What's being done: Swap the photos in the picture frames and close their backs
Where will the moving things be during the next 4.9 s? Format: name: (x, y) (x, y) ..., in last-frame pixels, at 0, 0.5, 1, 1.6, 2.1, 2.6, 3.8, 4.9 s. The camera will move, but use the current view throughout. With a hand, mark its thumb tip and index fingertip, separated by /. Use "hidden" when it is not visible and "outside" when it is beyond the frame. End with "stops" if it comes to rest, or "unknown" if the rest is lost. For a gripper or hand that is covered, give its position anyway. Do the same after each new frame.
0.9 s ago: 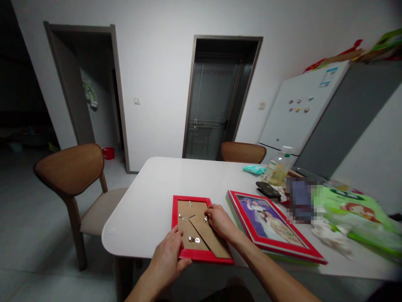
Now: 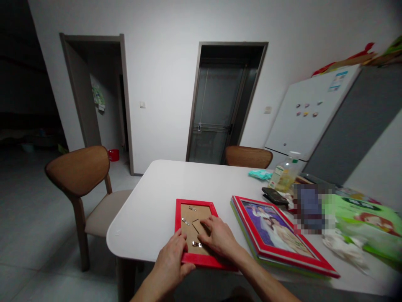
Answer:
small red picture frame: (200, 232) (207, 237) (201, 232) (203, 230) (204, 234) (205, 235) (207, 236) (203, 231)
brown backing board with stand: (199, 230) (195, 224) (158, 228) (154, 231) stops
wedding photo of couple with red dress: hidden hidden (200, 230) (198, 221) (174, 225) (177, 228) (210, 228) (202, 229)
left hand: (190, 267)/(191, 246) (187, 235)/(184, 218) (146, 229)/(146, 220) (214, 251)/(214, 225) (160, 228)/(158, 217) (158, 237)/(160, 228) (193, 249)/(192, 228) (190, 273)/(196, 244)
right hand: (200, 231)/(200, 222) (199, 225)/(195, 215) (220, 229)/(219, 220) (215, 218)/(220, 202) (224, 227)/(221, 215) (221, 228)/(219, 218) (223, 224)/(216, 213) (210, 224)/(214, 212)

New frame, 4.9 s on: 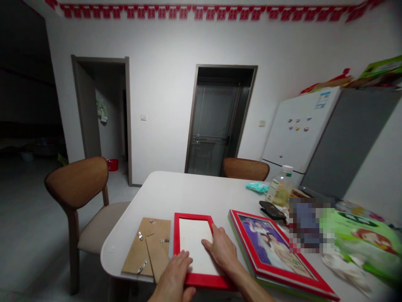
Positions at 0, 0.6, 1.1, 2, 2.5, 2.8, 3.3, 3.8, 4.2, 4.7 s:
small red picture frame: (199, 247) (199, 248) (199, 248) (193, 246) (194, 247) (194, 248) (194, 247) (193, 249) (192, 252) (193, 257)
brown backing board with stand: (151, 246) (149, 248) (195, 246) (192, 245) (193, 246) (193, 246) (192, 247) (191, 248) (189, 249) (191, 254)
left hand: (186, 294)/(192, 261) (134, 276)/(138, 258) (189, 271)/(189, 251) (189, 288)/(188, 272) (189, 289)/(189, 263) (189, 288)/(189, 260) (191, 287)/(189, 264) (189, 293)/(188, 259) (187, 297)/(187, 264) outside/(186, 266)
right hand: (207, 240)/(211, 227) (148, 279)/(153, 249) (212, 265)/(204, 244) (207, 258)/(202, 249) (207, 237)/(204, 240) (208, 240)/(206, 244) (197, 277)/(190, 279) (181, 236)/(178, 241) (181, 235)/(180, 240) (189, 221)/(190, 223)

